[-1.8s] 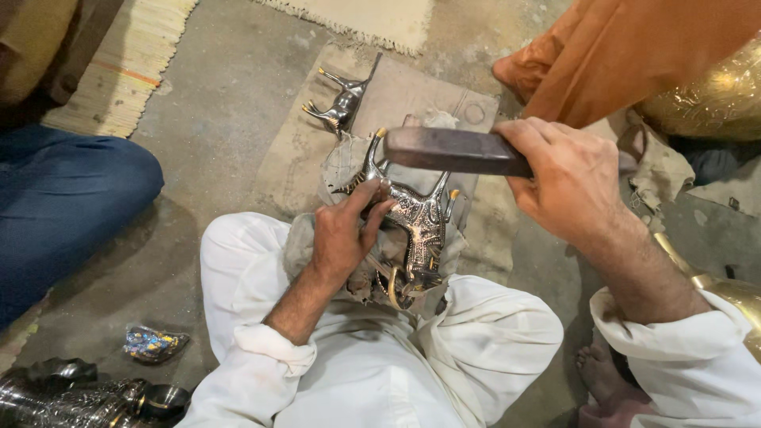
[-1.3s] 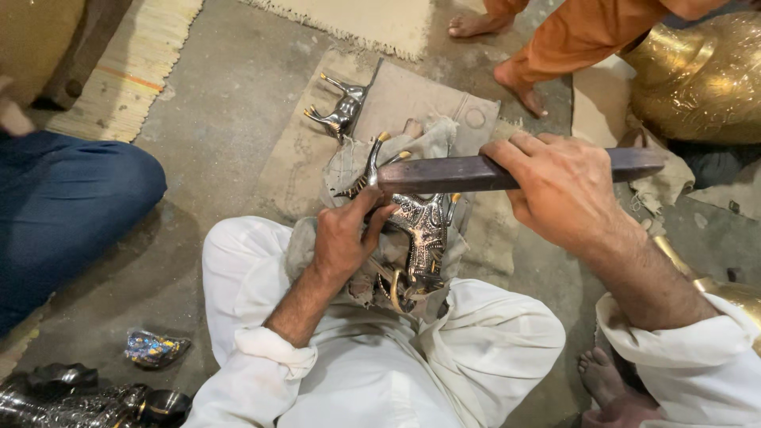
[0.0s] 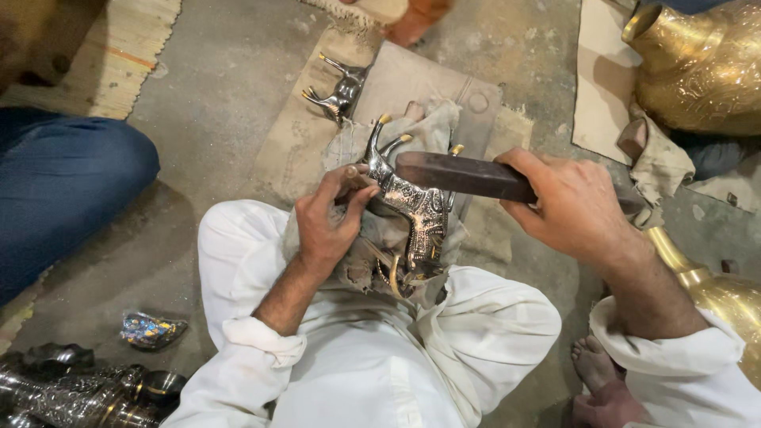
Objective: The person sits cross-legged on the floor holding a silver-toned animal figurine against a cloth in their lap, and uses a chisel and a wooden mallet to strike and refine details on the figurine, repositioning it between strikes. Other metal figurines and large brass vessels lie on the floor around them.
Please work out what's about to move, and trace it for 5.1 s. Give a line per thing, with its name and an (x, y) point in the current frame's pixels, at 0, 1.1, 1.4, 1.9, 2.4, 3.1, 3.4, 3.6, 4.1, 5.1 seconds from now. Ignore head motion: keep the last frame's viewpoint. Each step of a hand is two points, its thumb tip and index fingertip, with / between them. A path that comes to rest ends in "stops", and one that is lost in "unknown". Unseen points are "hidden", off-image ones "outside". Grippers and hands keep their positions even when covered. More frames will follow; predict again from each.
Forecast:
dark wooden mallet stick: (518, 184) (517, 173) (502, 188) (450, 263) (463, 243) (516, 150) (518, 150) (517, 131) (517, 141) (515, 130)
small chisel: (354, 176) (356, 190) (357, 193) (322, 175) (378, 147) (391, 154) (393, 155) (393, 151) (392, 157) (392, 157)
engraved silver horned animal figurine: (423, 208) (421, 214) (420, 212) (407, 206) (406, 206) (410, 209) stops
left hand: (373, 190)/(366, 169) (380, 202)/(376, 187) (370, 198)/(362, 182) (343, 191)/(330, 170) (387, 166)/(376, 134) (396, 169)/(388, 145) (397, 169)/(389, 144) (395, 168)/(391, 137) (395, 174)/(387, 149) (393, 174)/(389, 145)
right hand: (507, 200)/(502, 168) (507, 176)/(486, 151) (498, 205)/(489, 177) (435, 262)/(436, 265) (444, 250)/(443, 237) (507, 166)/(500, 122) (509, 170)/(502, 129) (512, 157)/(510, 119) (516, 157)/(508, 122) (512, 155)/(515, 118)

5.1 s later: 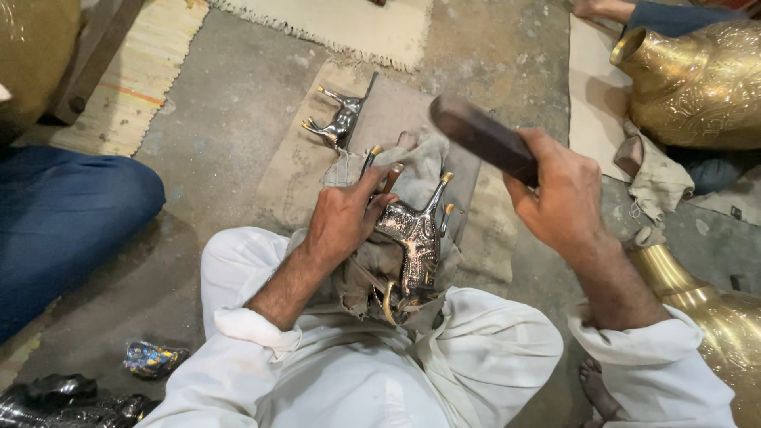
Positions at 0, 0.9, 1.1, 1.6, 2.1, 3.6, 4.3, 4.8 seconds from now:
dark wooden mallet stick: (509, 152) (513, 172) (500, 160) (514, 177) (516, 178) stops
small chisel: (390, 181) (390, 186) (392, 185) (391, 186) (376, 188) (374, 189) (385, 194) (383, 195)
left hand: (392, 197)/(388, 170) (394, 201)/(384, 181) (393, 200)/(386, 180) (394, 202)/(386, 178) (382, 203)/(376, 178) (381, 202)/(373, 179) (389, 207)/(379, 186) (388, 206)/(380, 184)
right hand: (507, 176)/(508, 141) (510, 188)/(497, 158) (503, 186)/(499, 157) (505, 187)/(502, 158) (511, 193)/(502, 164) (517, 191)/(499, 164) (513, 192)/(494, 154) (513, 190)/(498, 156)

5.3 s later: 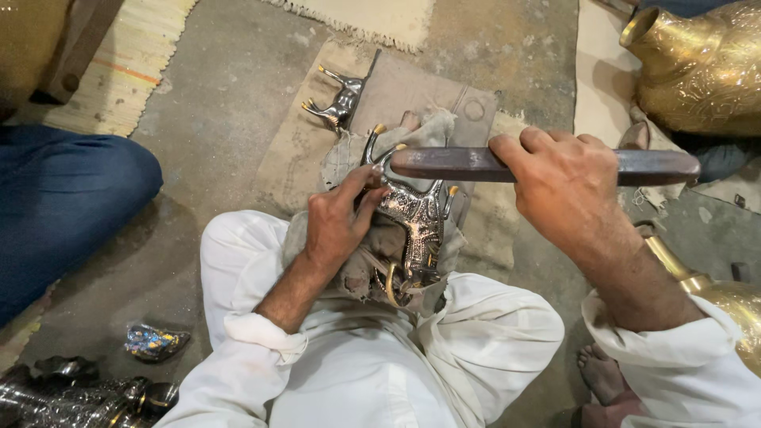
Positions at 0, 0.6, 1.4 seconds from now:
dark wooden mallet stick: (543, 165) (530, 168) (531, 173)
right hand: (525, 164)/(509, 143) (515, 174)/(500, 144) (519, 181)/(502, 153)

